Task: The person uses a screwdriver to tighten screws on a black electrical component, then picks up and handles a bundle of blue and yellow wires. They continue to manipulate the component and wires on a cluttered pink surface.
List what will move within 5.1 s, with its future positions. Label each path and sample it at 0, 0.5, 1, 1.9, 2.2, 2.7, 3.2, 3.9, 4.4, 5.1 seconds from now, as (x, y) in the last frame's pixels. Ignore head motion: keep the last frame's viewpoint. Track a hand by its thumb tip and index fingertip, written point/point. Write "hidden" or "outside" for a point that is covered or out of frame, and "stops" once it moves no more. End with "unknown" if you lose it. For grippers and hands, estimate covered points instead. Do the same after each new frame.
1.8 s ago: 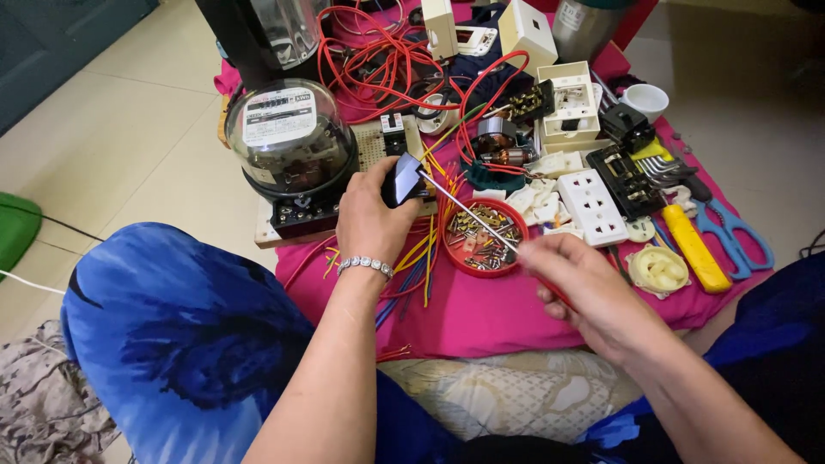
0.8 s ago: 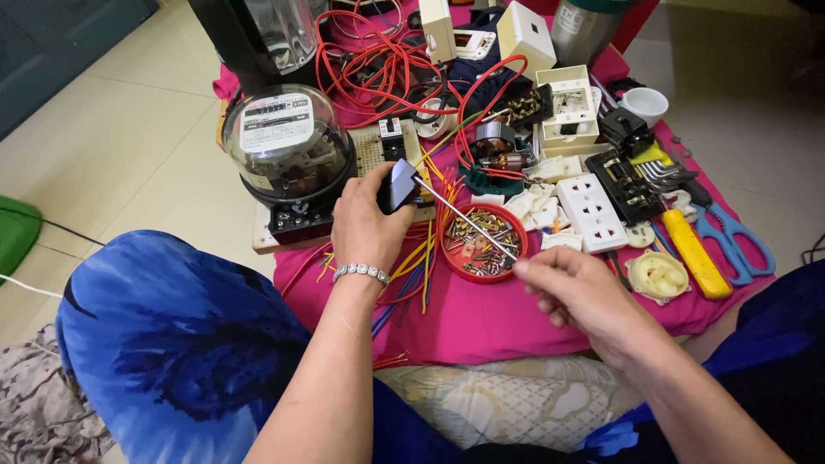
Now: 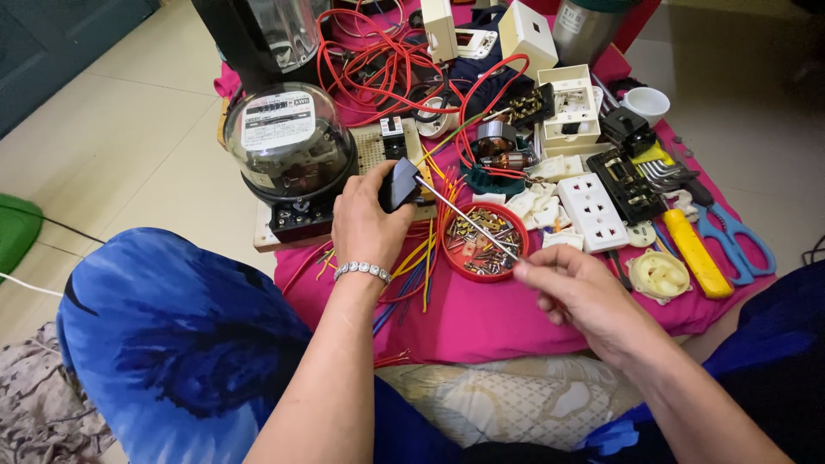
short yellow wire: (450, 135) (450, 135) (451, 137) (451, 138) (451, 137) (453, 136) (422, 128) (438, 135) (450, 140) (453, 139)
left hand: (411, 212)/(395, 168) (410, 211)/(396, 166) (409, 212)/(396, 166) (409, 212)/(396, 167) (411, 211)/(396, 166) (411, 209)/(397, 164) (413, 196)/(383, 169) (420, 204)/(393, 173) (421, 211)/(398, 170) (430, 214)/(404, 172)
right hand: (521, 268)/(526, 270) (527, 256)/(521, 275) (525, 251)/(513, 278) (519, 254)/(509, 268) (517, 259)/(515, 264) (518, 253)/(519, 274) (523, 249)/(507, 248) (521, 248)/(505, 245) (516, 257)/(498, 254) (518, 261)/(503, 250)

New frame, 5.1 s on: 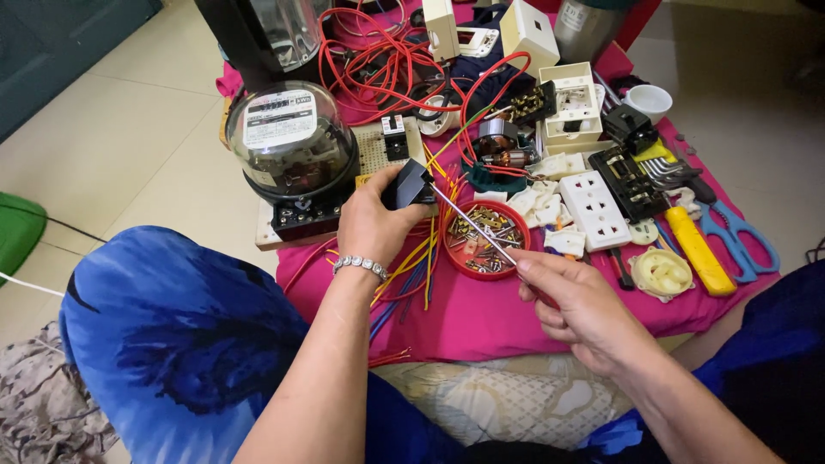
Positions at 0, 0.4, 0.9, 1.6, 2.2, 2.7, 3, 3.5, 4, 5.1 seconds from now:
red-handled screwdriver: (504, 254) (505, 252) (507, 249) (504, 243) (505, 256) (508, 256) (505, 256) (510, 279) (515, 286) (541, 272)
black electrical component: (407, 186) (409, 183) (408, 183) (403, 182) (407, 185) (410, 186) (415, 188) (424, 197) (430, 201) (426, 194)
short yellow wire: (455, 137) (458, 134) (458, 136) (460, 134) (461, 138) (462, 149) (467, 152) (476, 166) (481, 178) (477, 168)
left hand: (432, 212)/(406, 170) (433, 211)/(406, 167) (434, 211)/(405, 169) (420, 207)/(398, 166) (423, 210)/(403, 168) (426, 215)/(409, 172) (429, 216)/(414, 174) (433, 223)/(424, 177) (437, 231)/(432, 184) (438, 225)/(427, 178)
right hand: (521, 260)/(506, 249) (524, 263)/(511, 250) (514, 273)/(505, 249) (520, 267)/(517, 250) (519, 278)/(513, 258) (515, 286)/(514, 257) (520, 272)/(504, 275) (514, 287)/(510, 297) (511, 284)/(498, 291) (517, 274)/(518, 278)

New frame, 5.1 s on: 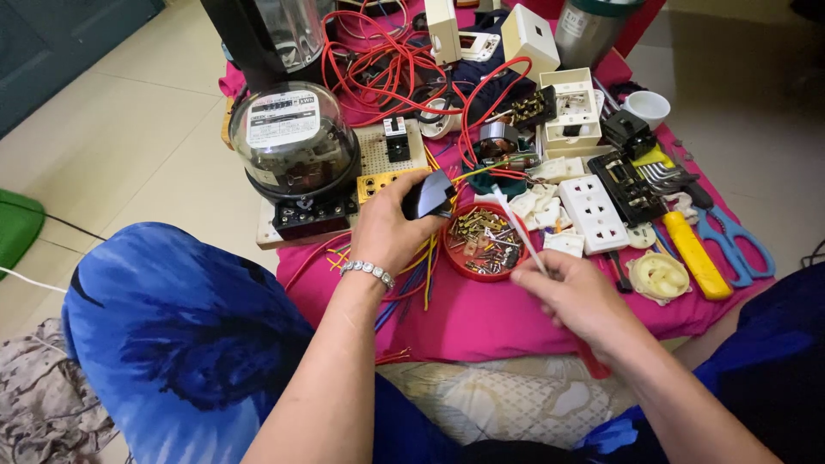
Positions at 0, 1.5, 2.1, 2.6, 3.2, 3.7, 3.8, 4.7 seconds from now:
red-handled screwdriver: (544, 275) (539, 255) (476, 263) (466, 270) (453, 272) (505, 238) (522, 246) (521, 264)
black electrical component: (429, 196) (404, 160) (383, 163) (384, 168) (386, 168) (399, 170) (404, 176) (420, 196)
short yellow wire: (481, 170) (499, 255) (430, 264) stops
left hand: (442, 226)/(430, 179) (426, 187)/(395, 134) (397, 165)/(366, 161) (398, 172)/(368, 168) (401, 174)/(371, 170) (419, 184)/(385, 168) (425, 192)/(394, 173) (434, 227)/(414, 185)
right hand: (520, 276)/(520, 280) (498, 262)/(501, 263) (444, 267)/(445, 258) (435, 278)/(443, 250) (421, 278)/(431, 238) (513, 259)/(502, 231) (527, 262)/(513, 242) (538, 280)/(520, 260)

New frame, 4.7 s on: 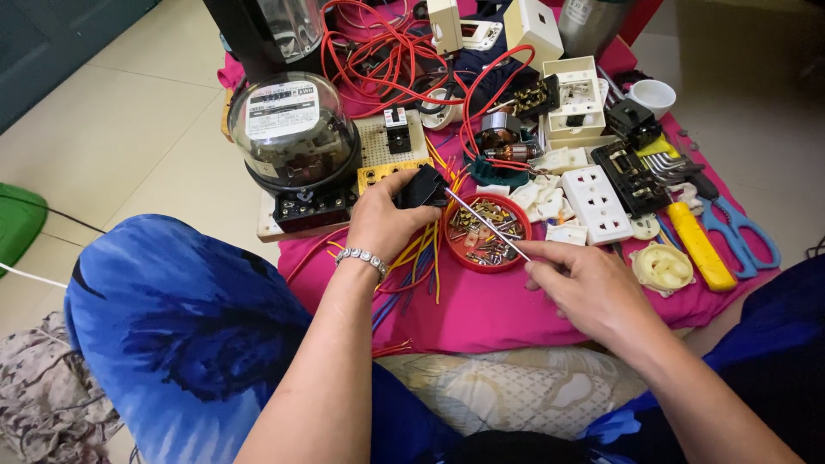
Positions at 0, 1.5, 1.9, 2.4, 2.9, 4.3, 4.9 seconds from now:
red-handled screwdriver: (523, 255) (513, 252) stops
black electrical component: (423, 188) (409, 181) stops
left hand: (437, 219)/(417, 177) (428, 210)/(405, 169) stops
right hand: (541, 271)/(522, 251) (519, 285)/(523, 252) (513, 272)/(530, 261) (520, 269)/(534, 269) (533, 253)/(531, 275) (535, 242)/(527, 270) (526, 261)/(533, 268)

